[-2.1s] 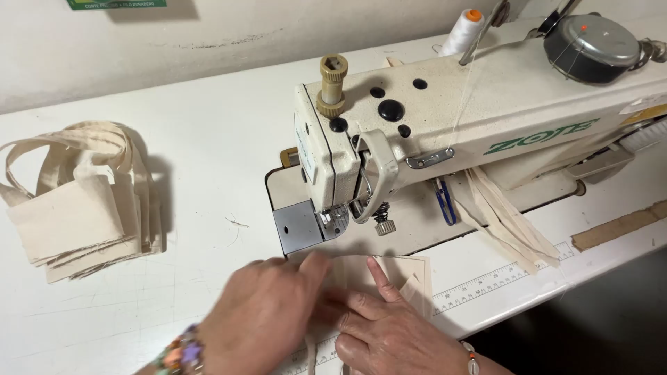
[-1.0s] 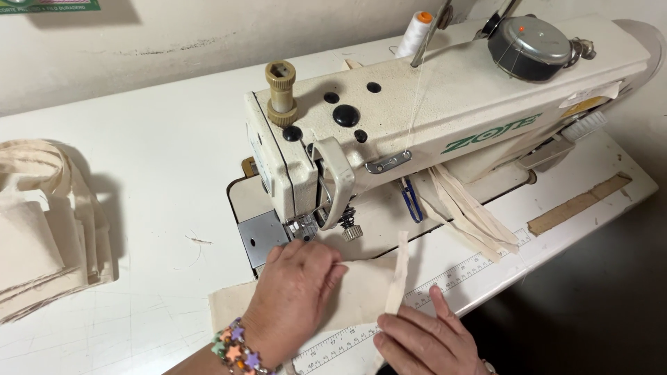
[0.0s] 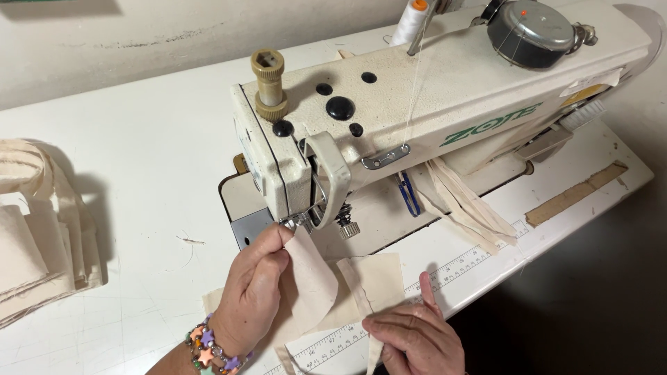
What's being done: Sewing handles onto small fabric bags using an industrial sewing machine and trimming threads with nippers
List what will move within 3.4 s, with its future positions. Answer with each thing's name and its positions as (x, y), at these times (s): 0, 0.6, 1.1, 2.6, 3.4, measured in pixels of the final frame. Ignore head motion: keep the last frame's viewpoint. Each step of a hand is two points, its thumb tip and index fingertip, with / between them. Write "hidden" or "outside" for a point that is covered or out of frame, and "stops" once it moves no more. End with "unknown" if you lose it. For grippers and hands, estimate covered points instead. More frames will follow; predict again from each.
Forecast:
cream fabric bag panel: (307, 292) (324, 292) (322, 293) (302, 300) (302, 297)
cream fabric handle strap: (373, 359) (358, 359) stops
left hand: (277, 254)/(289, 269) (313, 265)/(306, 264) (302, 253)/(309, 263) (359, 312)/(361, 293) (353, 299)/(343, 302)
right hand: (375, 341)/(368, 325) (357, 346)/(349, 343) (352, 345)/(349, 349) (382, 274)/(383, 277) (359, 296)/(357, 285)

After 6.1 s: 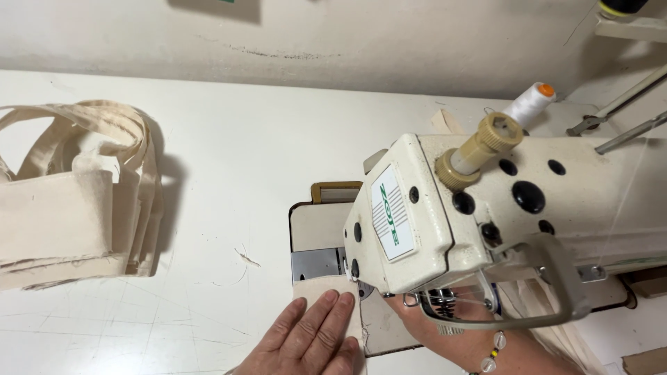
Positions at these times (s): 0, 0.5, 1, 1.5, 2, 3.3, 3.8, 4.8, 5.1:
cream fabric bag panel: (325, 328) (325, 328) (326, 322) (319, 313) (322, 328) (328, 338) stops
left hand: (357, 344)/(350, 333) (354, 357)/(348, 337) (336, 346)/(349, 325) (346, 324)/(345, 318) (335, 357)/(350, 322) (341, 365)/(352, 338) (339, 359)/(354, 337) (339, 370)/(355, 339) (339, 358)/(355, 336)

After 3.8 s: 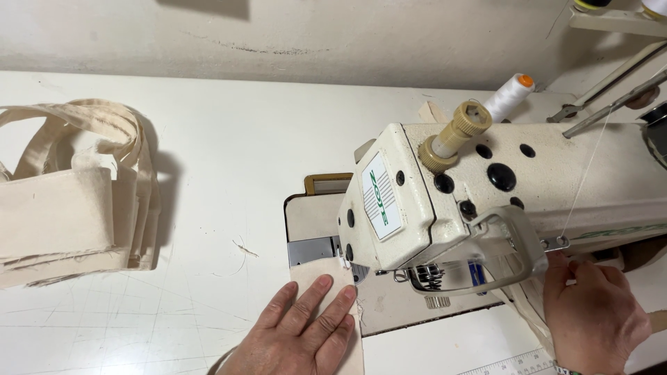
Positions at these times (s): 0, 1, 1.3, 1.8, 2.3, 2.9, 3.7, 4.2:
cream fabric bag panel: (325, 323) (325, 325) (325, 323) (323, 316) (320, 313) (321, 309) (317, 303) (321, 309)
cream fabric handle strap: (217, 366) (217, 367) (216, 365) (212, 360) (210, 354) hidden hidden (213, 334)
left hand: (336, 341)/(349, 320) (336, 351)/(350, 321) (336, 340)/(350, 318) (339, 356)/(349, 302) (328, 348)/(343, 295) outside/(339, 289) (348, 371)/(336, 277) (347, 370)/(365, 362)
right hand: (566, 254)/(567, 275) (573, 272)/(572, 281) (573, 267)/(570, 277) (573, 272)/(566, 279) (474, 306)/(491, 302) (376, 370)/(358, 337) outside/(347, 346) (380, 351)/(357, 338)

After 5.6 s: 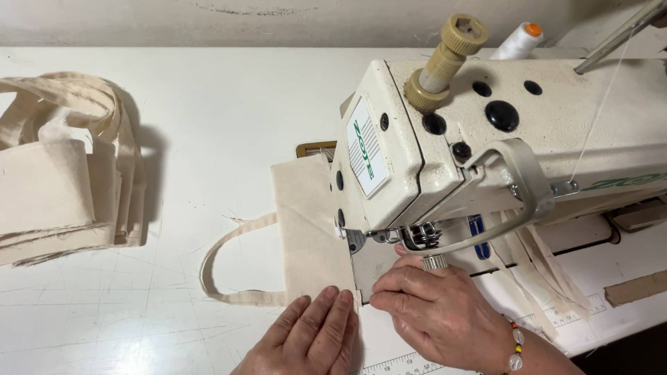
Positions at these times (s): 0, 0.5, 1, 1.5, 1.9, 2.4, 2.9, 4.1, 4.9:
cream fabric bag panel: (316, 255) (314, 241) (307, 221) (308, 220) (309, 219) (307, 216) (306, 217) (300, 189) (297, 173)
cream fabric handle strap: (205, 271) (204, 255) (201, 233) (202, 230) (203, 229) (202, 229) (201, 226) (198, 195) (198, 178)
left hand: (355, 326)/(357, 311) (339, 318)/(353, 289) (361, 354)/(348, 267) (347, 292)/(347, 273) (350, 298)/(351, 280) (362, 343)/(355, 287) (353, 363)/(353, 289) (340, 308)/(335, 251) (331, 294)/(328, 233)
right hand: (393, 303)/(374, 301) (389, 304)/(372, 300) (378, 306)/(359, 289) (387, 311)/(354, 294) (379, 309)/(368, 303) (379, 318)/(355, 301) (379, 318)/(369, 303) stops

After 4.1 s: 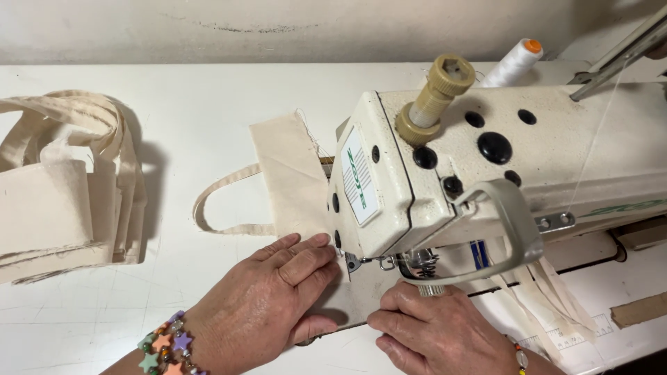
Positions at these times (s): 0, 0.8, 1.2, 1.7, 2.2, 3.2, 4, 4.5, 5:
cream fabric bag panel: (300, 205) (297, 189) (296, 186) (293, 181) (294, 182) (264, 153) (305, 178) (292, 185) (247, 229)
cream fabric handle strap: (198, 211) (198, 194) (196, 191) (194, 190) (195, 189) (222, 166) (209, 182) (195, 194) (172, 299)
left hand: (339, 327)/(335, 268) (330, 312)/(328, 249) (324, 302)/(322, 231) (324, 301)/(322, 232) (324, 296)/(324, 253) (372, 264)/(369, 235) (336, 290)/(336, 248) (324, 298)/(323, 256) (344, 348)/(326, 260)
right hand: (381, 336)/(373, 320) (380, 335)/(373, 321) (381, 335)/(375, 321) (382, 335)/(375, 320) (388, 332)/(383, 320) outside unknown

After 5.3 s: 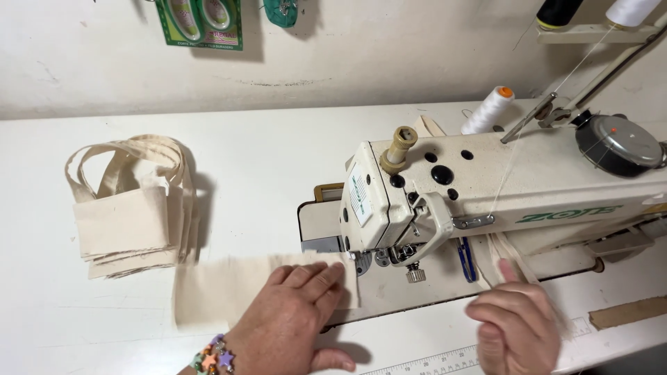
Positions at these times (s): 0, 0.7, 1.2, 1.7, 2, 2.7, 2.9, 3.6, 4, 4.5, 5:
cream fabric bag panel: (263, 290) (260, 315) (258, 312) (259, 298) (259, 291) (258, 277) (259, 273) (255, 275) (256, 274) (253, 286) (261, 356)
cream fabric handle strap: (230, 314) (277, 355) outside outside outside (296, 365) (296, 358) (300, 355) (308, 358) (302, 353) hidden
left hand: (359, 369)/(345, 287) (358, 358)/(345, 288) (355, 354)/(343, 287) (352, 340)/(342, 274) (350, 333)/(340, 266) (341, 317)/(338, 253) (339, 311)/(336, 249) (342, 300)/(334, 241) (320, 259)/(305, 215) (298, 248)/(288, 253) (322, 373)/(307, 357)
right hand: (488, 335)/(470, 311) (461, 312)/(454, 313) (455, 312)/(451, 308) (444, 312)/(445, 311) (444, 313)/(444, 312) (444, 314)/(444, 311) (444, 315)/(444, 314) (446, 317)/(444, 316) (441, 319)/(443, 318) (440, 310)/(443, 312) (431, 308)/(435, 308)

